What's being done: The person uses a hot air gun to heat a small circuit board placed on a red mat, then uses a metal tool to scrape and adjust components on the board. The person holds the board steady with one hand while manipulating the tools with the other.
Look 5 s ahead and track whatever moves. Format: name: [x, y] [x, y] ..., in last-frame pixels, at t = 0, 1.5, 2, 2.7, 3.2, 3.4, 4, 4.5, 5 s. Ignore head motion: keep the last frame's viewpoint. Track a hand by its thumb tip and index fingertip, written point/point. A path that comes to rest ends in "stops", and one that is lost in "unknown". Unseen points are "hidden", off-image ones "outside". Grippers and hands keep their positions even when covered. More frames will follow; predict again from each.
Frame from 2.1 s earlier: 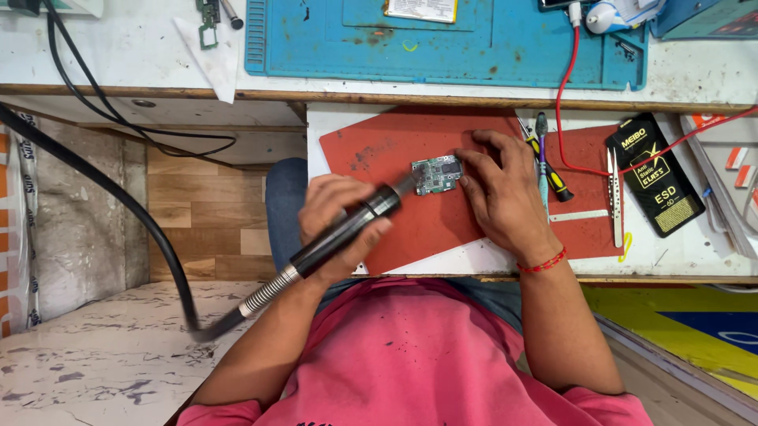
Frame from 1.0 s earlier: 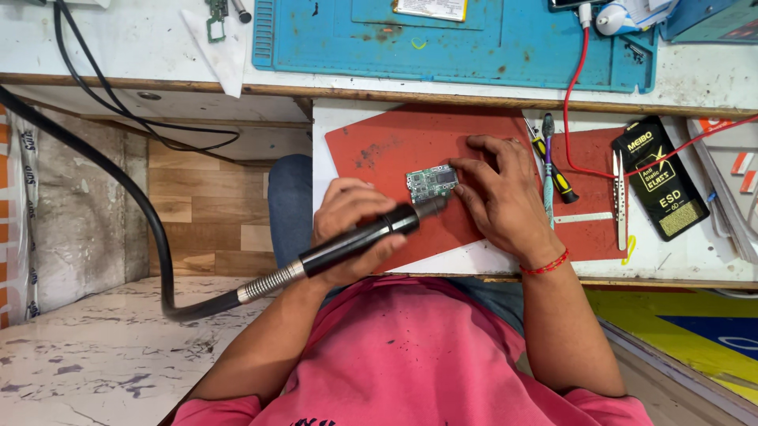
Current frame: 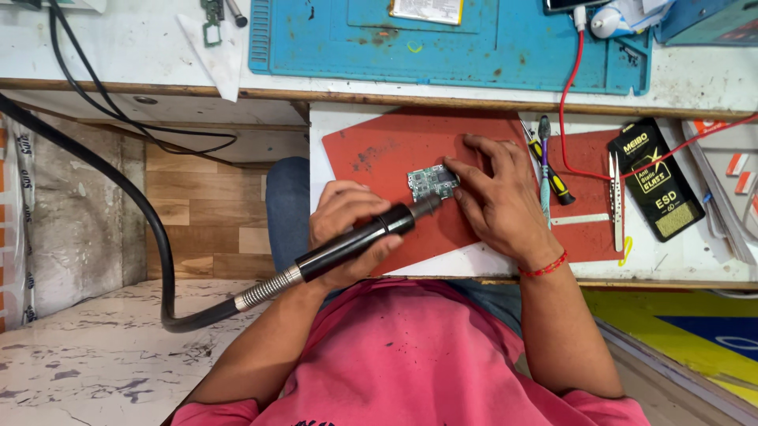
left hand: [402, 241]/[385, 207] [389, 232]/[371, 202] [394, 244]/[379, 208] [404, 253]/[391, 214] [405, 248]/[390, 213] [402, 243]/[383, 202] [393, 229]/[374, 197] [398, 246]/[385, 216] [388, 237]/[373, 208]

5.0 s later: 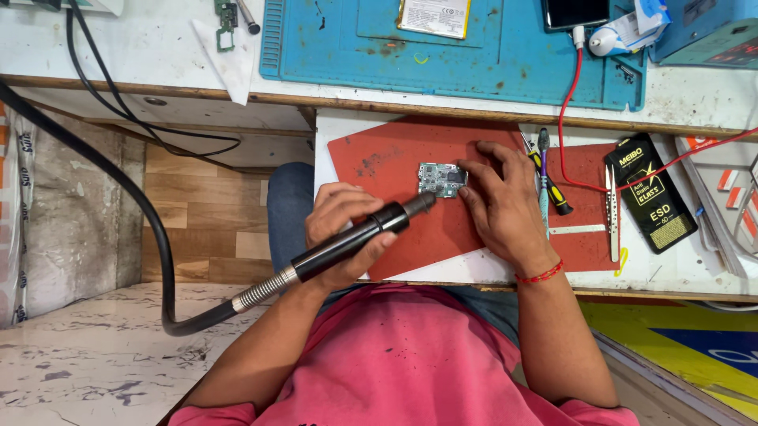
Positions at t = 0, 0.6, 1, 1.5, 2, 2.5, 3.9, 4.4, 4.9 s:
black hot air gun handpiece: [351, 241] [352, 236] [358, 227] [354, 224] [356, 230] [353, 237] [280, 188] outside [85, 19]
small green circuit board: [442, 180] [437, 183] [438, 193] [435, 196] [434, 195] stops
left hand: [394, 237]/[379, 208] [394, 236]/[379, 206] [395, 225]/[377, 194] [391, 219]/[373, 190] [397, 230]/[380, 200] [399, 239]/[383, 207] [263, 196]/[275, 177] outside [348, 141]/[345, 129]
right hand: [463, 192]/[462, 162] [462, 192]/[457, 165] [458, 198]/[450, 171] [458, 201]/[450, 172] [460, 198]/[454, 171] [460, 197]/[456, 171] [450, 221]/[484, 182] [505, 238]/[526, 219] [526, 200]/[550, 180]

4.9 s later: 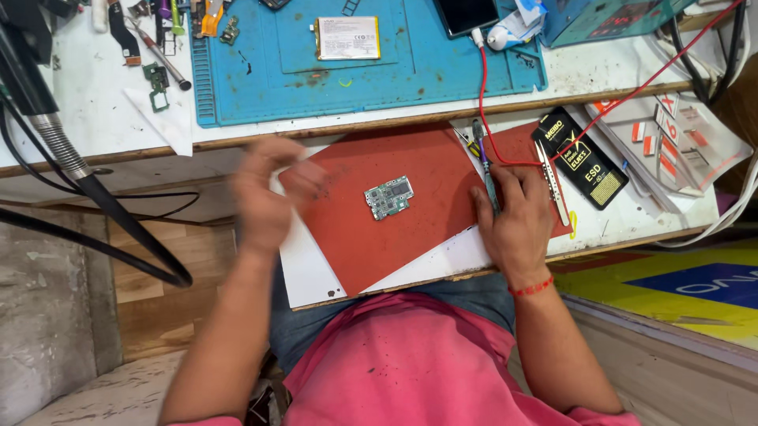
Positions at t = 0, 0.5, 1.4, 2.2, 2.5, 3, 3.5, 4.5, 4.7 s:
teal and purple toothbrush: [488, 175] [474, 179] [403, 200] [394, 202] [387, 194] [369, 218] [375, 209] [379, 197] [364, 195]
left hand: [305, 164]/[300, 153] [387, 228]/[372, 196] [383, 227]/[365, 201] [381, 224]/[358, 194] [382, 224]/[358, 195] [381, 229]/[357, 193] [380, 224]/[360, 199] [385, 228]/[358, 197] [383, 231]/[360, 197]
right hand: [477, 191]/[494, 170] [487, 189]/[492, 184] [436, 245]/[412, 209] [438, 243]/[403, 208] [434, 230]/[401, 197] [434, 246]/[400, 215] [431, 237]/[398, 205] [431, 245]/[401, 209] [425, 248]/[393, 211]

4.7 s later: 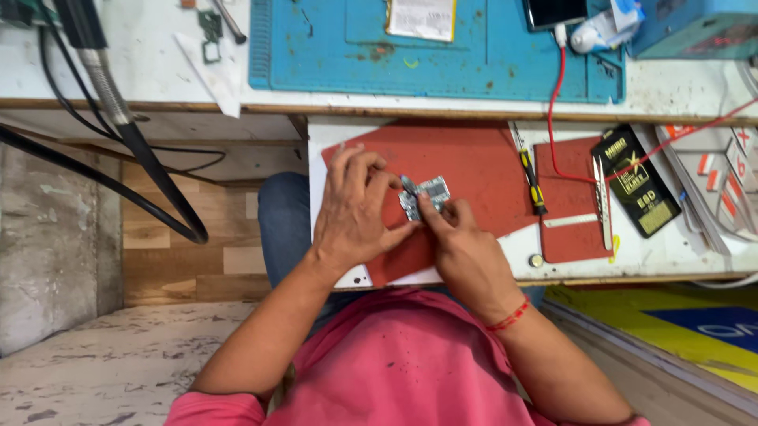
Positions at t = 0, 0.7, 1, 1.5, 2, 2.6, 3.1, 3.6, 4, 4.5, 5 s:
teal and purple toothbrush: [417, 193] [447, 188] [416, 213] [430, 206] [437, 191] [421, 213] [441, 189] [440, 193] [440, 184] [428, 195] [425, 212]
right hand: [455, 248]/[427, 206] [465, 240]/[443, 203] [463, 245]/[430, 204] [459, 243]/[433, 206] [463, 244]/[437, 206] [455, 245]/[432, 207] [466, 253]/[438, 210] [463, 238]/[441, 198] [459, 239]/[433, 203] [461, 232]/[435, 193] [467, 241]/[439, 205]

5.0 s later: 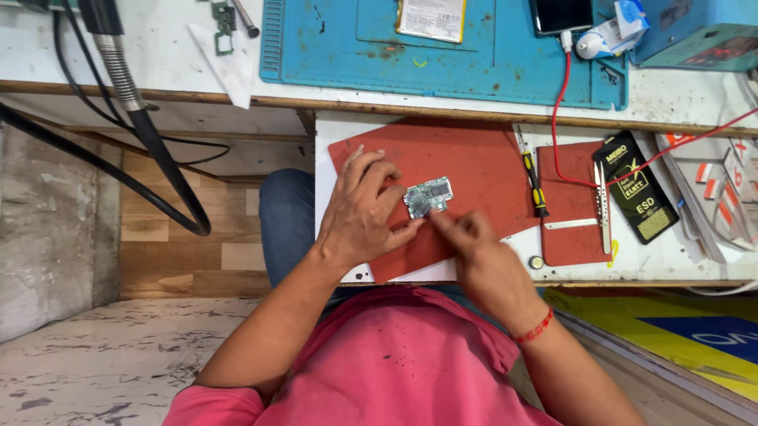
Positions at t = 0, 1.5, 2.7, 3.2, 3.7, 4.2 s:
teal and purple toothbrush: [429, 211] [450, 191] [427, 214] [423, 216] [436, 204] [453, 181]

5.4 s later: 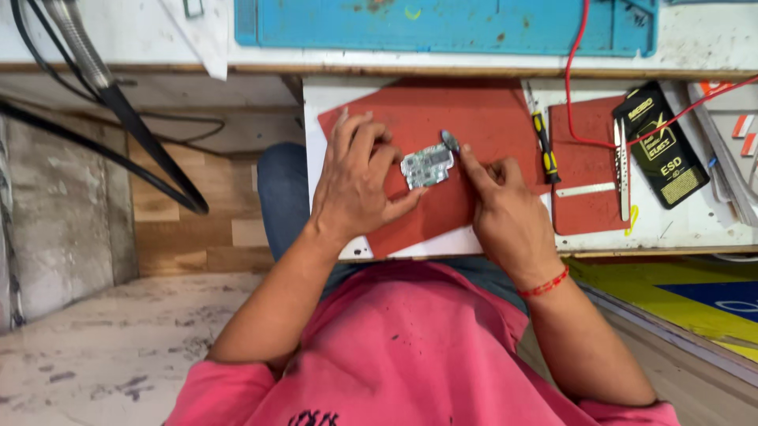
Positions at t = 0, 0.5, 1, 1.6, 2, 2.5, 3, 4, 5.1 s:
teal and purple toothbrush: [457, 148] [423, 177] [425, 178] [431, 171] [447, 152] [441, 166] [432, 178] [433, 177] [437, 168]
right hand: [477, 205]/[449, 167] [472, 213]/[439, 172] [469, 213]/[437, 172] [465, 210]/[439, 166] [470, 207]/[444, 170] [472, 207]/[446, 167] [471, 209]/[444, 173] [467, 214]/[441, 172] [470, 220]/[449, 180]

